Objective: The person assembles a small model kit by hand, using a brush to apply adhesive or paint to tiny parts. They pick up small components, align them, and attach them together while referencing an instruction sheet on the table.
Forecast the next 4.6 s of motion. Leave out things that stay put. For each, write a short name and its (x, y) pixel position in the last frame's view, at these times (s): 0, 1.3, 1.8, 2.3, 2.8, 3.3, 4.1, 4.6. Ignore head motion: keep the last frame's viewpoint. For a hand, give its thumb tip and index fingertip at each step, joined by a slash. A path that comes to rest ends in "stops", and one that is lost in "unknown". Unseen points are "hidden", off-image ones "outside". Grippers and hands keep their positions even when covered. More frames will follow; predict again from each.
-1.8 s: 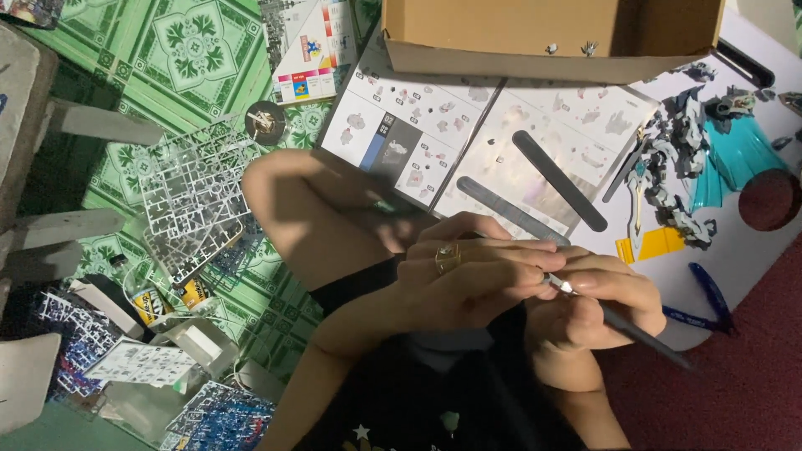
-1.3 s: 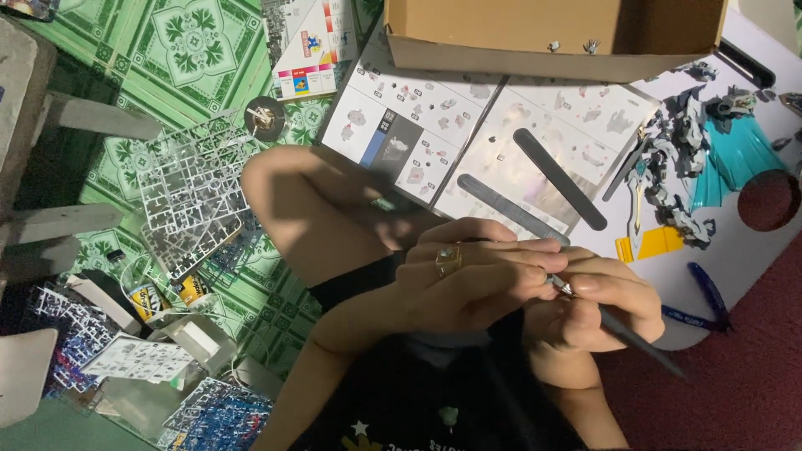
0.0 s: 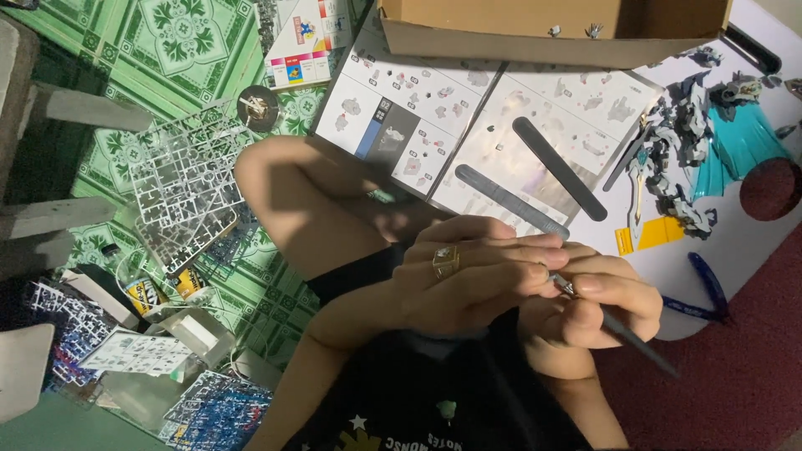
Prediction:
tiny gray model part: (550, 274) (556, 279) (556, 275) (556, 278) (560, 284) (559, 284) (558, 284) (559, 292)
left hand: (543, 294)/(541, 276) (546, 291)/(551, 278) (547, 290)/(552, 278) (547, 292)/(549, 280) (547, 295)/(551, 280) (549, 295)/(556, 284) (548, 295)/(555, 281) (554, 295)/(565, 285)
right hand: (588, 298)/(590, 286) (587, 309)/(592, 291) (584, 304)/(590, 288) (581, 306)/(585, 288) (589, 309)/(595, 296) (588, 320)/(593, 299) (585, 309)/(592, 292) (591, 311)/(581, 290)

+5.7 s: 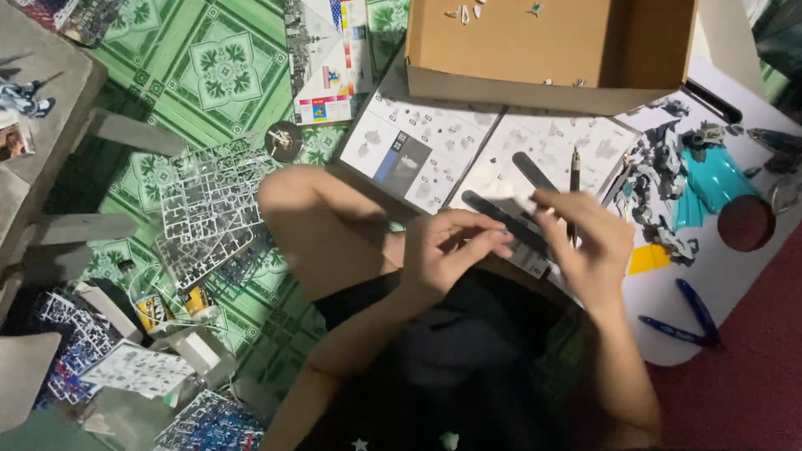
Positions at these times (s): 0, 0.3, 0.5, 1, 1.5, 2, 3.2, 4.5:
tiny gray model part: (509, 236) (515, 236) (518, 236) (526, 233) (538, 224) hidden (519, 167) (524, 180)
left hand: (501, 235)/(502, 232) (514, 245)/(509, 236) (512, 243)/(508, 235) (522, 236)/(521, 231) (528, 227)/(533, 225) (518, 171)/(520, 163) (498, 175)/(510, 165) (491, 170)/(508, 169)
right hand: (536, 211)/(533, 196) (517, 243)/(524, 233) (520, 239)/(523, 232) (525, 238)/(525, 233) (541, 229)/(545, 224) (537, 189)/(542, 186) (526, 183)/(518, 168) (533, 182)/(527, 180)

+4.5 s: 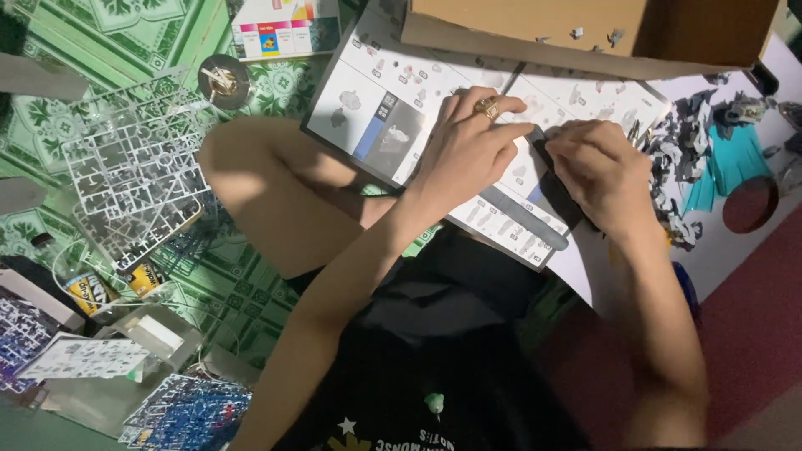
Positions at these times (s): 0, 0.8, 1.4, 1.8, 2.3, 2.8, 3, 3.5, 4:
tiny gray model part: (548, 145) (588, 253) (574, 249) (570, 224) (556, 239) (553, 267) (557, 272) (595, 261) (565, 266)
left hand: (509, 132)/(529, 131) (586, 266)/(595, 252) (578, 255)/(575, 250) (569, 230)/(584, 227) (551, 236)/(557, 230) (541, 270)/(544, 260) (544, 277)/(550, 265) (537, 244)/(543, 241) (548, 275)/(550, 263)
right hand: (558, 149)/(552, 147) (577, 254)/(585, 249) (564, 254)/(569, 247) (564, 225)/(564, 221) (550, 240)/(569, 234) (556, 270)/(564, 261) (561, 270)/(567, 265) (603, 262)/(604, 257) (570, 269)/(579, 269)

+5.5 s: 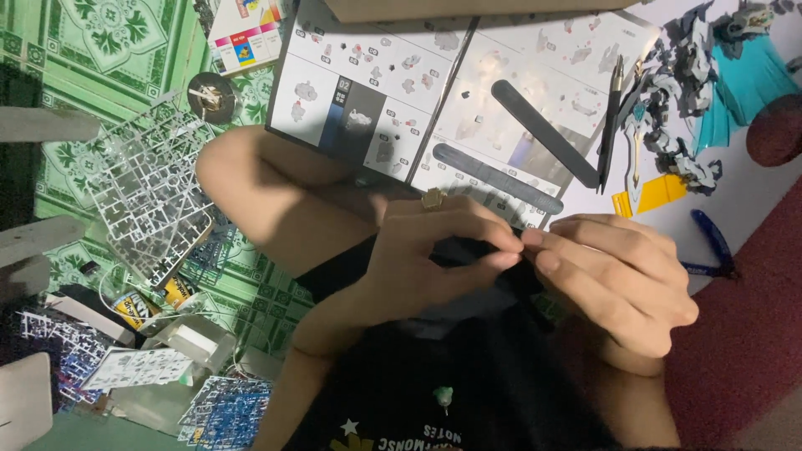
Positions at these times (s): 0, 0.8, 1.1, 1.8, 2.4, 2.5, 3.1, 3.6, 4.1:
tiny gray model part: (523, 249) (534, 274) (532, 266) (532, 267) (551, 189) (550, 181) (528, 119) (520, 115) hidden
left hand: (510, 267)/(511, 250) (519, 290)/(526, 281) (514, 285)/(523, 276) (526, 287)/(525, 274) (461, 106)/(470, 96) (467, 101)/(473, 99) (485, 112)/(495, 92) (479, 105)/(487, 92) (475, 110)/(490, 94)
right hand: (539, 265)/(539, 257) (540, 276)/(548, 267) (538, 272)/(546, 261) (536, 270)/(549, 256) (559, 191)/(562, 184) (555, 184)/(561, 178) (532, 128)/(530, 115) (526, 119)/(521, 107) (529, 124)/(525, 109)

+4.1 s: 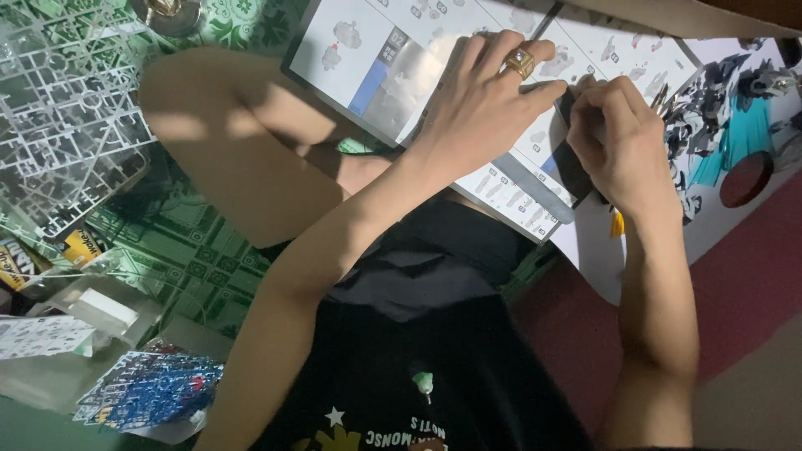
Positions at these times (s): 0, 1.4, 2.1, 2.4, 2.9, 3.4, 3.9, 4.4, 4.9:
tiny gray model part: hidden (641, 252) (633, 268) (635, 269) hidden hidden hidden hidden (626, 232)
left hand: (534, 96)/(554, 81) (626, 247)/(644, 260) (619, 261)/(639, 269) (626, 268)/(643, 273) (531, 118)/(544, 85) (527, 118)/(545, 74) (525, 119)/(548, 73) (533, 123)/(548, 75) (576, 217)/(585, 206)
right hand: (577, 121)/(585, 106) (642, 255)/(626, 248) (639, 268)/(627, 263) (640, 269)/(627, 264) (585, 110)/(582, 109) (565, 112)/(569, 104) (566, 111)/(571, 100) (580, 110)/(578, 106) (639, 230)/(625, 229)

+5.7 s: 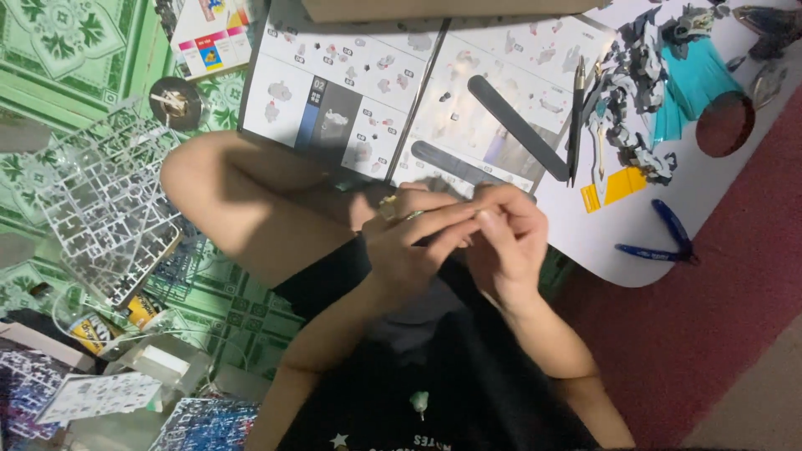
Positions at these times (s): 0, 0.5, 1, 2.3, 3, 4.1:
black hobby knife: (575, 120) (575, 120) (573, 117) (589, 313) (555, 296) (568, 301)
tiny gray model part: (477, 214) (457, 208) (441, 231) (464, 264) (480, 260) (494, 256)
left hand: (481, 219)/(483, 224) (456, 198)/(453, 199) (440, 242)/(418, 228) (451, 282)/(461, 265) (465, 265)/(475, 263) (486, 279)/(480, 257)
right hand: (488, 212)/(476, 210) (471, 213)/(459, 204) (573, 123)/(577, 96) (583, 323)/(572, 292) (508, 267)/(540, 259) (506, 254)/(547, 248)

